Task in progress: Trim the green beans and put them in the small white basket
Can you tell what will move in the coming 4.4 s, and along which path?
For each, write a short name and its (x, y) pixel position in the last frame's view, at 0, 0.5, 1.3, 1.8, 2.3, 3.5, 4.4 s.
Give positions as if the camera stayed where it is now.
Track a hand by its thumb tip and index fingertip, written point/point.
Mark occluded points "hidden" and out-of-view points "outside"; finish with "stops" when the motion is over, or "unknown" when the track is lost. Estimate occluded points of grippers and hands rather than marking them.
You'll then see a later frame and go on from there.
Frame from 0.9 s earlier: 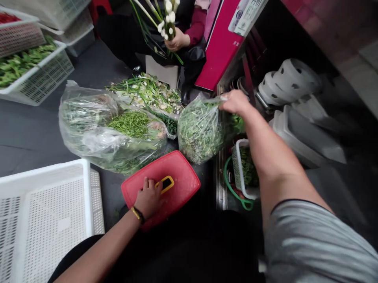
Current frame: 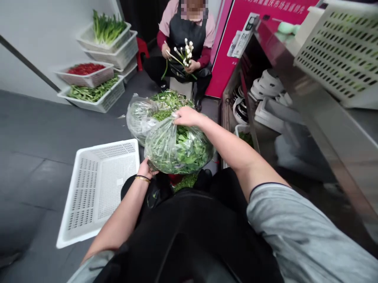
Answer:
clear plastic bag of leafy greens: (178, 147) (185, 158) (182, 155) (180, 153) (184, 148) (191, 157) (194, 160)
right hand: (178, 124)/(182, 124) (199, 147)/(196, 141) (207, 147)/(203, 133) (193, 163)/(193, 151) (203, 164)/(201, 153) (199, 146)/(199, 144) (200, 159)/(199, 158)

